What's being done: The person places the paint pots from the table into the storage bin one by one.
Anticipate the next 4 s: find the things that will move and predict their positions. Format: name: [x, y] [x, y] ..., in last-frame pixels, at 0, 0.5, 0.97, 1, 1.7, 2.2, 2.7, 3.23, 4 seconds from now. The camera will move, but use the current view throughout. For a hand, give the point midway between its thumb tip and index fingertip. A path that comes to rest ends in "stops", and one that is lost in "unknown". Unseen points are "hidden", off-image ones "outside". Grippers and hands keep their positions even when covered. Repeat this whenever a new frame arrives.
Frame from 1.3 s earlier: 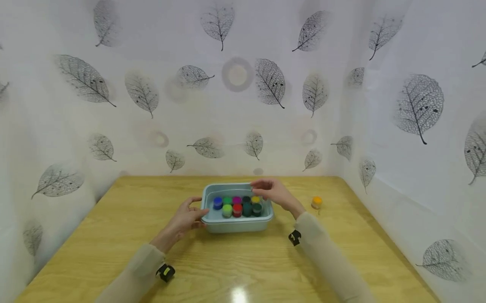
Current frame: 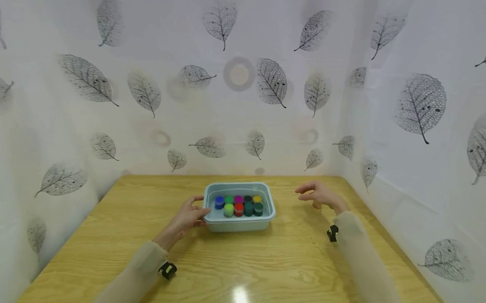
paint pot with orange lid: [318, 202] [318, 202] [318, 202] [318, 202] [319, 202] [314, 202] [306, 201] [293, 199] [277, 192]
right hand: [298, 195] [312, 195] [315, 201] [314, 201] [315, 201] [313, 203] [304, 202] [291, 200] [274, 192]

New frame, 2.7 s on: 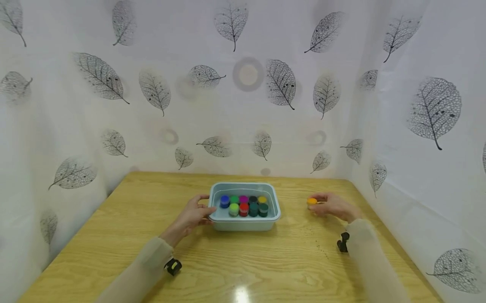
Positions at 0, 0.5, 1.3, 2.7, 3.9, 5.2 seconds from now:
paint pot with orange lid: [312, 204] [300, 201] [283, 193] [252, 195] [226, 203] [224, 209]
right hand: [310, 204] [297, 202] [280, 193] [247, 196] [223, 203] [222, 208]

